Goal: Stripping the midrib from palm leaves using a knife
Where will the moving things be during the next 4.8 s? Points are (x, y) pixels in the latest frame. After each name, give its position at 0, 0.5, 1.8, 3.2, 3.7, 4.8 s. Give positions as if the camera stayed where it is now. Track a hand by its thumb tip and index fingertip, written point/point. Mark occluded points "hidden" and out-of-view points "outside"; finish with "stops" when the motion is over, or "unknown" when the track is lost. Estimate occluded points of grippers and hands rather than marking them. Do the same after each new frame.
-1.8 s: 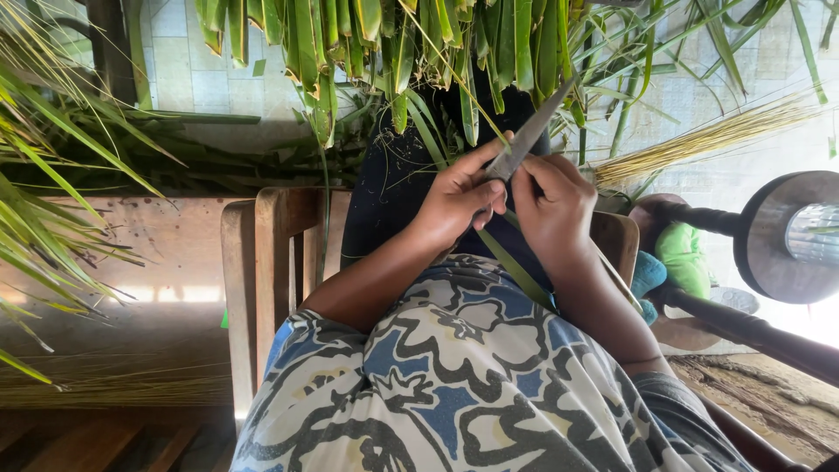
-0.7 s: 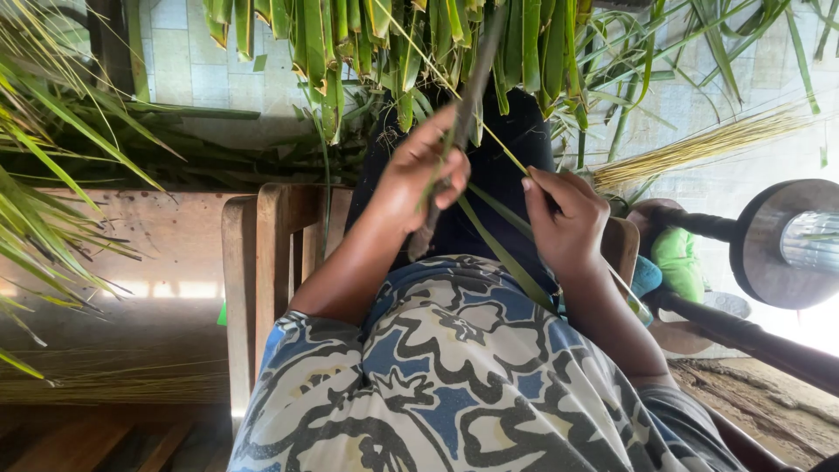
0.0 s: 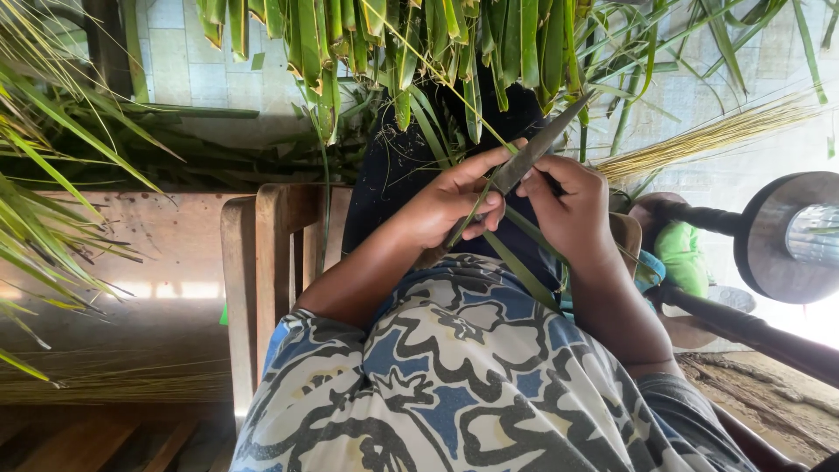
long metal knife: (509, 176) (506, 167) (451, 132) (509, 170) (520, 172) (495, 150)
left hand: (500, 198)/(517, 145) (494, 189)/(508, 139) (447, 159)/(458, 93) (493, 193)/(515, 141) (511, 192)/(530, 134) (490, 168)/(501, 131)
right hand: (528, 165)/(523, 165) (521, 180)/(512, 180) (546, 194)/(543, 184) (537, 175)/(538, 167) (544, 154)/(536, 145) (530, 170)/(528, 162)

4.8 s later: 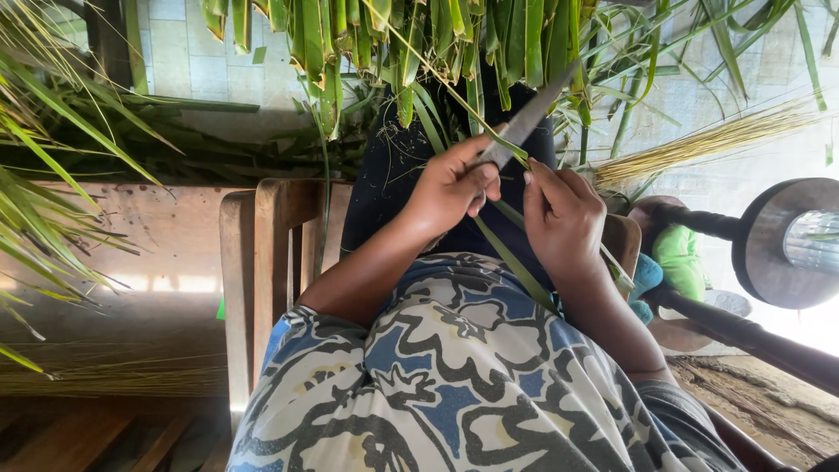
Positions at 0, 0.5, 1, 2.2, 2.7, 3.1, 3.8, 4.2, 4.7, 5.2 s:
long metal knife: (498, 152) (430, 105) (519, 177) (484, 139) (471, 143) (510, 177) (488, 163) (492, 166) (442, 118) (342, 87)
palm leaf midrib: (485, 126) (497, 134) (496, 123) (492, 134) (495, 131) (488, 128) (477, 123) (481, 130) (486, 146) (609, 112)
left hand: (492, 169)/(504, 132) (426, 118)/(436, 82) (505, 199)/(524, 144) (472, 159)/(485, 113) (465, 161)/(479, 105) (498, 196)/(517, 144) (480, 180)/(491, 135) (482, 184)/(501, 140) (433, 138)/(447, 91) (346, 88)/(336, 68)
right hand: (533, 173)/(531, 164) (545, 185)/(547, 173) (532, 164)/(525, 157) (519, 189)/(516, 179) (526, 187)/(522, 181) (524, 171)/(523, 162) (514, 179)/(511, 169) (512, 184)/(510, 176) (527, 202)/(526, 192) (597, 164)/(586, 152)

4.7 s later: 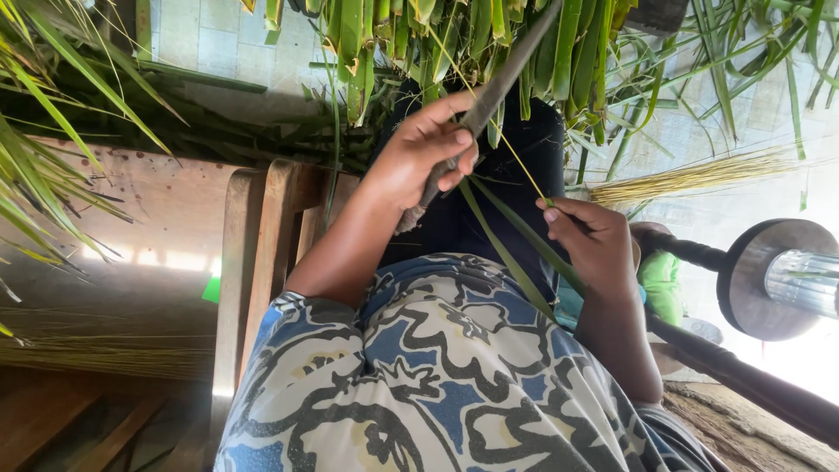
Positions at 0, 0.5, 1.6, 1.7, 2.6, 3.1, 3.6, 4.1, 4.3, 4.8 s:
long metal knife: (476, 118) (382, 74) (534, 185) (538, 186) (529, 160) (504, 138) (484, 118) (528, 184) stops
palm leaf midrib: (511, 152) (634, 133) (524, 129) (531, 127) (517, 123) (508, 130) (510, 144) (523, 130) (523, 134) (535, 136)
left hand: (465, 138)/(484, 92) (387, 77)/(380, 55) (527, 199)/(552, 149) (526, 200)/(551, 153) (518, 176)/(535, 138) (498, 152)/(512, 119) (476, 131)/(487, 99) (517, 201)/(540, 148) (518, 204)/(542, 156) (516, 196)/(537, 156)
right hand: (546, 211)/(545, 201) (616, 182)/(607, 169) (561, 170)/(551, 171) (564, 168)/(548, 179) (546, 179)/(551, 164) (539, 193)/(542, 179) (542, 197)/(544, 183) (550, 172)/(544, 161) (553, 175)/(545, 166) (543, 183)/(540, 183)

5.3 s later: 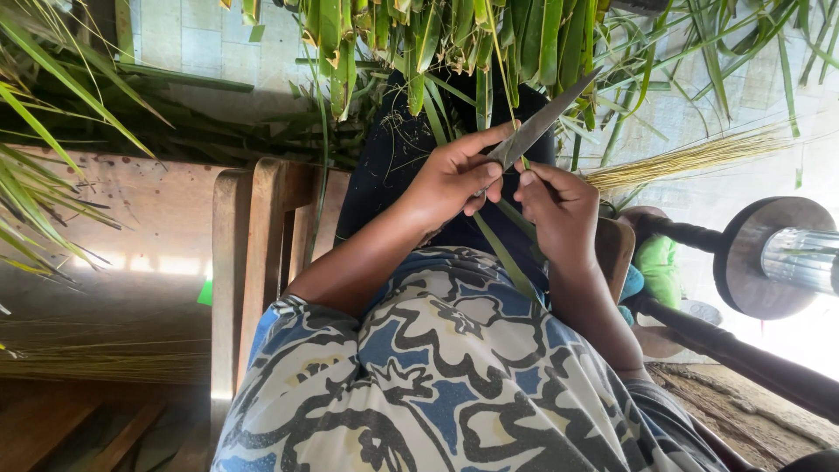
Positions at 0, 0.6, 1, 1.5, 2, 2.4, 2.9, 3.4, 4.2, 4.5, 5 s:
long metal knife: (506, 153) (479, 141) (505, 166) (417, 92) (512, 159) (511, 146) (521, 134) (527, 140) (528, 143) (515, 132) (456, 80)
palm leaf midrib: (511, 118) (508, 124) (498, 115) (505, 119) (503, 90) (519, 82) (516, 99) (509, 90) (512, 89) (503, 88) (501, 93)
left hand: (501, 170)/(515, 124) (473, 154)/(485, 104) (491, 183)/(511, 141) (416, 103)/(414, 53) (503, 175)/(517, 141) (503, 164)/(516, 113) (511, 149)/(531, 106) (516, 158)/(537, 101) (515, 161)/(531, 116) (508, 149)/(519, 107) (449, 89)/(454, 51)
right hand: (527, 174)/(522, 164) (527, 179)/(524, 166) (529, 173)/(527, 161) (536, 175)/(538, 165) (541, 159)/(540, 146) (544, 142)/(542, 135) (618, 101)/(589, 94) (550, 129)/(537, 139) (557, 130)/(547, 133) (537, 130)/(538, 122) (536, 139)/(540, 125)

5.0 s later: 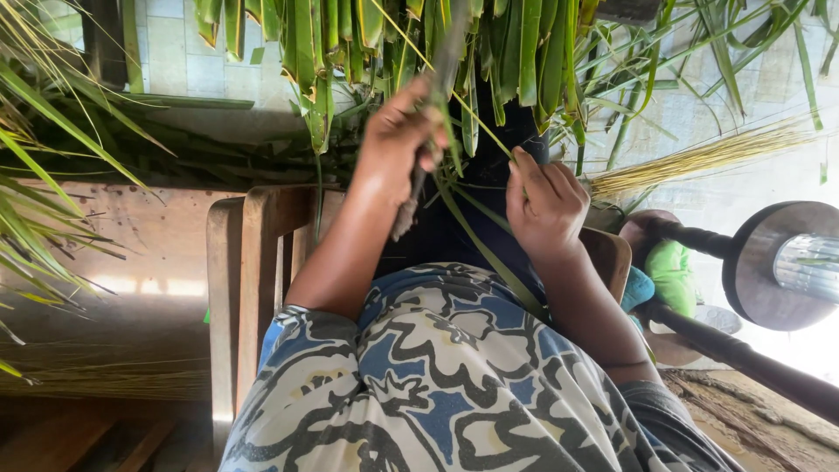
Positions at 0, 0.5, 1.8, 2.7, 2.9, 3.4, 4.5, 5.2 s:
long metal knife: (435, 105) (508, 178) (506, 176) (485, 170) (472, 150) (389, 118) (511, 189) (521, 183)
palm leaf midrib: (477, 119) (496, 120) (484, 119) (475, 127) (482, 125) (610, 91) (639, 225) (633, 268)
left hand: (428, 115)/(432, 77) (500, 193)/(516, 142) (490, 197)/(508, 148) (474, 189)/(494, 137) (462, 166)/(478, 119) (390, 111)/(378, 69) (501, 190)/(520, 148) (515, 189)/(530, 145)
right hand: (514, 164)/(517, 149) (532, 164)/(521, 162) (528, 165)/(524, 147) (527, 173)/(524, 158) (529, 171)/(528, 156) (627, 178)/(616, 163) (542, 151)/(554, 151) (545, 166)/(556, 168)

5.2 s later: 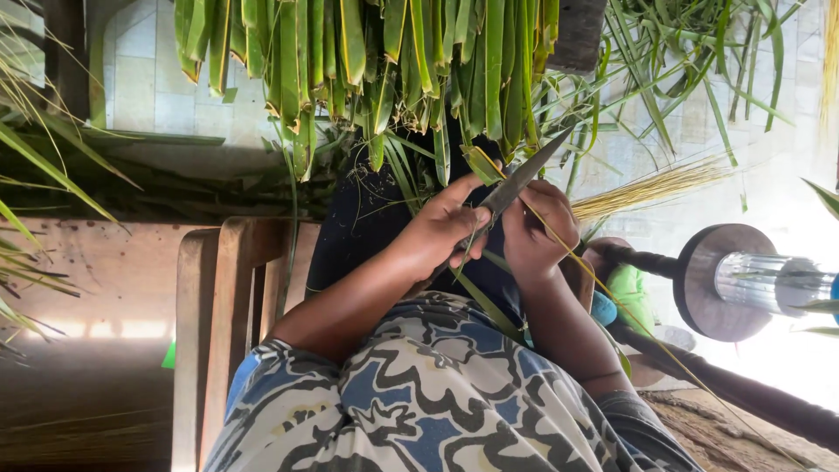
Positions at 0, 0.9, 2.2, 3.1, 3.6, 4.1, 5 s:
long metal knife: (492, 207) (434, 156) (465, 178) (479, 214) (445, 163) (452, 180) (417, 160)
palm leaf midrib: (596, 281) (597, 272) (590, 287) (564, 309) (557, 310) (600, 302) (606, 270)
left hand: (487, 213)/(498, 173) (430, 164)/(433, 122) (459, 183)/(461, 134) (473, 222)/(493, 182) (443, 164)/(451, 131) (450, 177)/(463, 137) (416, 144)/(422, 114)
right hand: (513, 192)/(522, 194) (536, 216)/(528, 203) (539, 233)/(535, 218) (500, 231)/(511, 216) (492, 233)/(504, 220) (528, 226)/(533, 208) (572, 242)/(540, 228)

